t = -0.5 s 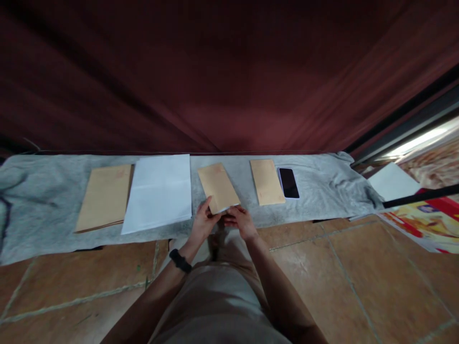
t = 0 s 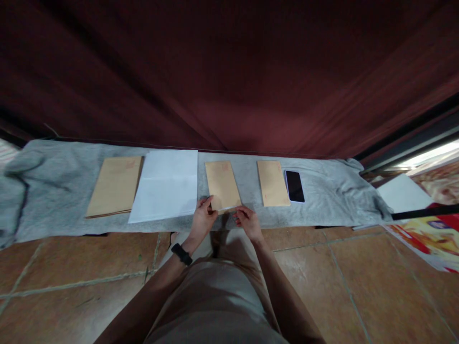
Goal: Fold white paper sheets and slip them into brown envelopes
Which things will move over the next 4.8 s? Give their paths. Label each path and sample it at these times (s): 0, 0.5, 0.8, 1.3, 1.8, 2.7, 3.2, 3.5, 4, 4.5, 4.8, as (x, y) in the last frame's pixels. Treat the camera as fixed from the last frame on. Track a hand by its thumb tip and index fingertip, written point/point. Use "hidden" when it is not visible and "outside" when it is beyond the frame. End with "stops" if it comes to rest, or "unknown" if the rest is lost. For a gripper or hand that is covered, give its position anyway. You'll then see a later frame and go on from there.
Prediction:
left hand: (215, 212)/(215, 198) (217, 212)/(223, 201) (215, 214)/(224, 206) (214, 214)/(224, 206) (218, 213)/(225, 208) (229, 190)/(230, 180) (229, 189)/(231, 179) (224, 213)/(228, 203) (218, 210)/(225, 205) (219, 217)/(227, 207) (220, 217)/(226, 208)
right hand: (238, 210)/(233, 211) (237, 208)/(234, 198) (235, 209)/(231, 200) (236, 208)/(232, 203) (235, 208)/(230, 201) (231, 213)/(227, 203) (233, 212)/(228, 204) (235, 209)/(230, 205) (236, 206)/(232, 205) stops

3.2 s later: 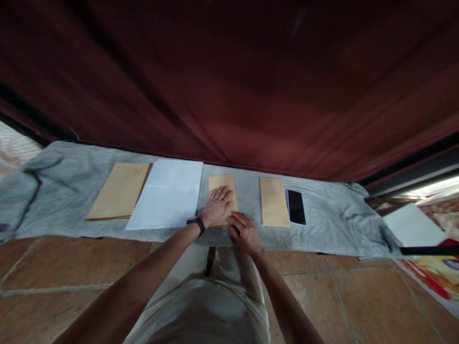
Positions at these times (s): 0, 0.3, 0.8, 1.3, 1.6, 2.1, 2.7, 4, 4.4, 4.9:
brown envelope: (223, 198) (223, 197) (222, 198) (222, 198) (222, 198) (222, 197) (223, 197) (222, 198) (224, 194) (235, 200)
left hand: (230, 203)/(232, 194) (222, 229)/(227, 218) (217, 225)/(225, 220) (217, 233)/(226, 223) (218, 233)/(225, 224) (218, 226)/(223, 222) (220, 239)/(226, 224) (215, 226)/(217, 214) (221, 220)/(220, 210) (226, 221)/(224, 213)
right hand: (231, 229)/(228, 219) (234, 226)/(229, 220) (235, 222)/(231, 221) (234, 222)/(231, 221) (234, 226)/(231, 224) (234, 221)/(232, 221) (225, 233)/(222, 220) (226, 234)/(225, 220) (228, 229)/(229, 215) (235, 222)/(234, 228)

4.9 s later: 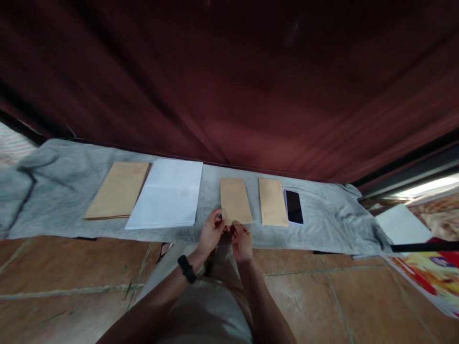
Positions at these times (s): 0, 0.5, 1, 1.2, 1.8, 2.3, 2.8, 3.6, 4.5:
left hand: (227, 220)/(224, 212) (214, 222)/(217, 212) (226, 235)/(227, 223) (228, 241)/(227, 225) (230, 237)/(233, 223) (245, 209)/(242, 195) (240, 200)/(239, 188) (225, 244)/(224, 226) (223, 243)/(223, 227)
right hand: (235, 221)/(234, 227) (228, 235)/(226, 222) (228, 237)/(226, 223) (228, 239)/(226, 224) (239, 238)/(237, 224) (240, 238)/(237, 224) (240, 238)/(237, 223) (229, 238)/(226, 224) (232, 238)/(231, 225)

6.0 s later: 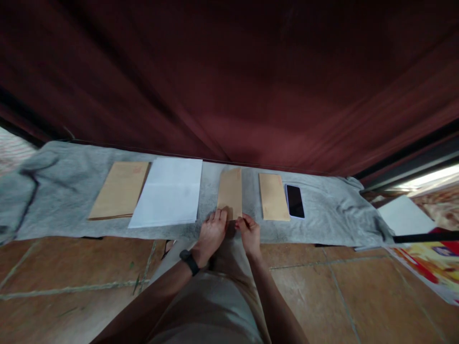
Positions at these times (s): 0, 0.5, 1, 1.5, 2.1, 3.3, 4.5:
brown envelope: (230, 193) (224, 192) (225, 200) (241, 195) (275, 192) (236, 194) (234, 198)
left hand: (223, 221)/(225, 217) (222, 210)/(219, 206) (221, 218)/(219, 218) (240, 223)/(235, 223) (270, 215)/(265, 214) (226, 214)/(218, 209) (225, 234)/(230, 226)
right hand: (239, 217)/(236, 216) (238, 220)/(236, 214) (236, 223)/(236, 222) (256, 220)/(254, 218) (287, 216)/(284, 220) (243, 217)/(240, 223) (237, 237)/(234, 223)

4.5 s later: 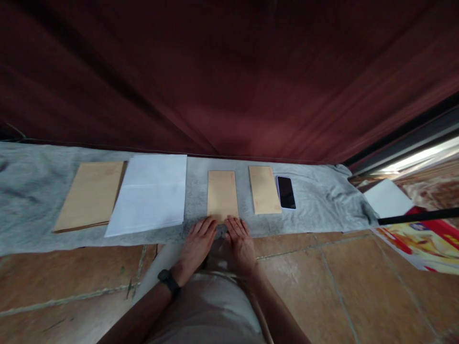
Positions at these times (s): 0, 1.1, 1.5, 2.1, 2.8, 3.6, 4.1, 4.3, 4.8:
brown envelope: (222, 195) (230, 191) (263, 186) (264, 188) stops
left hand: (214, 233)/(220, 224) (220, 215)/(215, 203) (255, 205)/(250, 192) (255, 206)/(253, 193) (254, 206)/(254, 194) (224, 219)/(227, 207) (174, 226)/(175, 215) (175, 227)/(178, 219) (169, 226)/(177, 223)
right hand: (227, 235)/(224, 221) (249, 213)/(249, 214) (282, 206)/(280, 205) (281, 213)/(280, 208) (280, 214)/(279, 207) (281, 221)/(285, 212) (231, 222)/(227, 213) (231, 223)/(226, 214) unknown

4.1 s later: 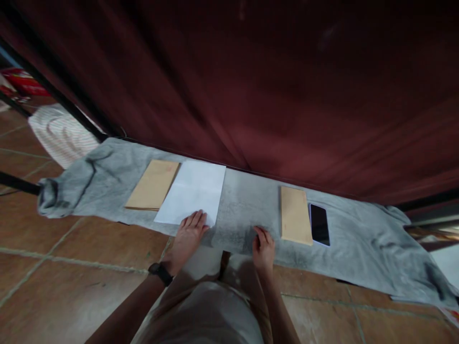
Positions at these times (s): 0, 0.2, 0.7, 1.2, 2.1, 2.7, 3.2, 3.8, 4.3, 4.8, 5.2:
white paper sheet: (194, 192) (194, 192) (192, 194) (194, 191) (243, 223) (249, 230) (250, 229) (250, 218) stops
left hand: (206, 227)/(208, 217) (206, 228)/(210, 221) (203, 225)/(209, 225) (199, 220)/(198, 224) (224, 232)/(227, 222) (225, 236)/(223, 227) (221, 249)/(228, 242) (225, 220)/(222, 223) (226, 220)/(228, 218) (219, 227)/(233, 225) (217, 232)/(236, 227)

